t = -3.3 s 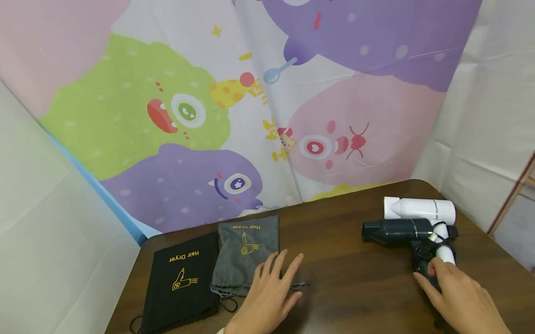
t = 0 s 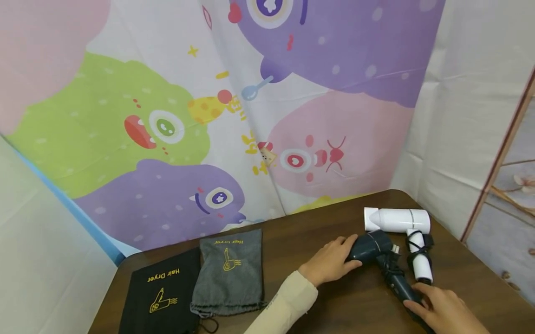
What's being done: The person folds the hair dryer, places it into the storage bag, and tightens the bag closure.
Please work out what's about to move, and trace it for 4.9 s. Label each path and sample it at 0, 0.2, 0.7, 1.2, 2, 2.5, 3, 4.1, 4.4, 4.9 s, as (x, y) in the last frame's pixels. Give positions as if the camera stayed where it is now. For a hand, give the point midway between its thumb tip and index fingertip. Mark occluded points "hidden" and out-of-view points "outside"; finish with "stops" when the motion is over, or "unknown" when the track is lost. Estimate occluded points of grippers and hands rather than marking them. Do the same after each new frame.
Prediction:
dark teal folding hair dryer: (381, 254) (381, 255) (380, 257) (374, 253) (360, 243) (346, 244) (333, 247) (299, 267) (288, 269) (266, 274)
left hand: (353, 245) (352, 245) (351, 246) (344, 244) (330, 236) (316, 238) (304, 244) (269, 247) (258, 243) (243, 246)
right hand: (396, 290) (395, 292) (392, 295) (388, 289) (383, 268) (372, 267) (365, 266) (342, 272) (335, 267) (314, 263)

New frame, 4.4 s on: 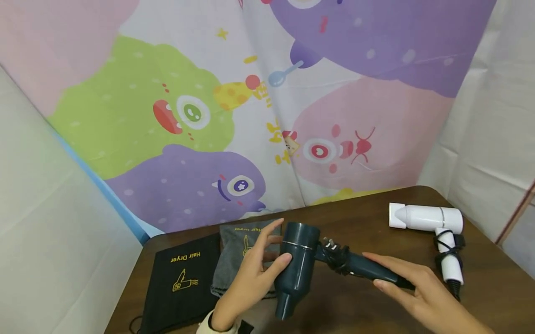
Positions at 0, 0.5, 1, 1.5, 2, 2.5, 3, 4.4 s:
dark teal folding hair dryer: (313, 261) (291, 265) (288, 268) (289, 270) (289, 265) (288, 262) (287, 262) (294, 259)
left hand: (282, 233) (267, 236) (269, 243) (274, 247) (273, 244) (270, 246) (268, 246) (273, 241)
right hand: (361, 262) (339, 256) (327, 263) (329, 261) (332, 255) (335, 254) (334, 254) (331, 253)

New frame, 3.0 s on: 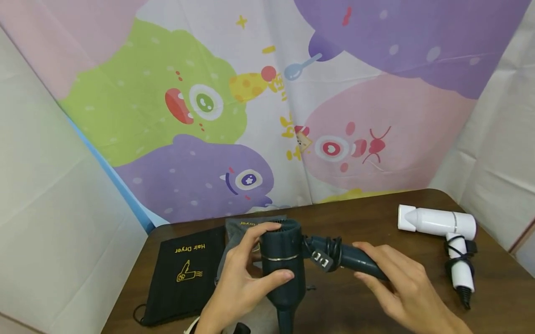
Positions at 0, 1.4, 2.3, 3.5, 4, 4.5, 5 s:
dark teal folding hair dryer: (300, 261) (306, 259) (304, 260) (309, 261) (311, 260) (315, 260) (316, 260)
left hand: (280, 243) (285, 238) (283, 239) (289, 247) (289, 244) (292, 243) (293, 243)

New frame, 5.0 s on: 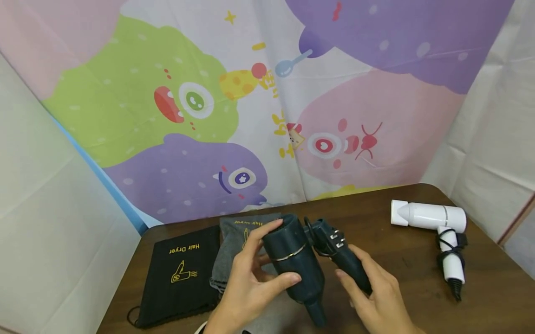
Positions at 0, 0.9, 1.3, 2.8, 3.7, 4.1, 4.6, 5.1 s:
dark teal folding hair dryer: (308, 258) (309, 260) (308, 260) (306, 261) (322, 272) (317, 275) (320, 276) (312, 289)
left hand: (285, 241) (286, 243) (286, 243) (282, 241) (288, 254) (257, 263) (251, 276) (251, 274)
right hand: (334, 255) (335, 257) (335, 259) (326, 262) (346, 274) (339, 277) (343, 278) (335, 284)

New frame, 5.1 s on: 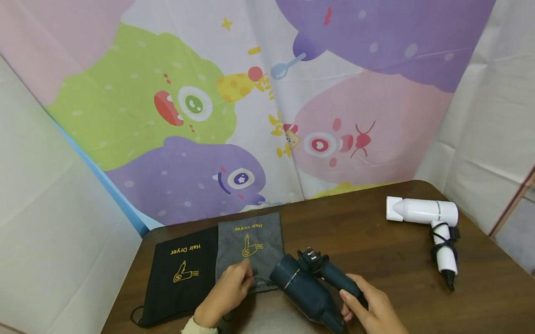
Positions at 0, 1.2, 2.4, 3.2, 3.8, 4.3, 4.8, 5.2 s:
dark teal folding hair dryer: (310, 283) (297, 303) (281, 289) (286, 281) (283, 297) (285, 290) (285, 292) (286, 285)
gray drawstring storage bag: (250, 252) (256, 252) (247, 259) (237, 261) (243, 264) (240, 263) (237, 265) (244, 262)
left hand: (251, 272) (249, 248) (245, 262) (247, 263) (258, 271) (256, 272) (258, 273) (252, 264)
right hand: (333, 278) (321, 291) (308, 272) (310, 269) (304, 279) (308, 272) (307, 282) (311, 277)

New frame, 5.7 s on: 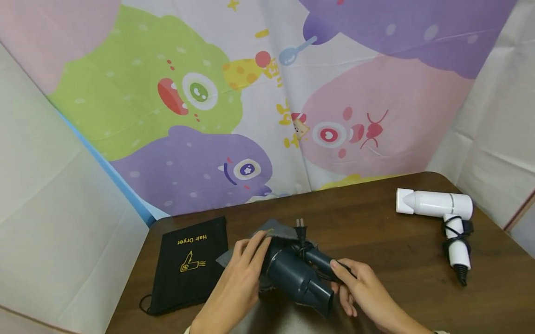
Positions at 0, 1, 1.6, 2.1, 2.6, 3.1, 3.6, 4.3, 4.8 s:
dark teal folding hair dryer: (297, 272) (296, 287) (297, 295) (302, 298) (299, 302) (298, 303) (293, 296) (292, 290) (296, 292)
gray drawstring storage bag: (261, 253) (252, 260) (257, 266) (260, 269) (262, 270) (267, 270) (267, 266) (266, 259) (267, 260)
left hand: (260, 251) (271, 259) (282, 260) (284, 269) (283, 274) (289, 275) (282, 271) (289, 271) (293, 271)
right hand: (322, 265) (312, 274) (310, 283) (317, 291) (327, 306) (321, 303) (318, 285) (308, 285) (307, 284)

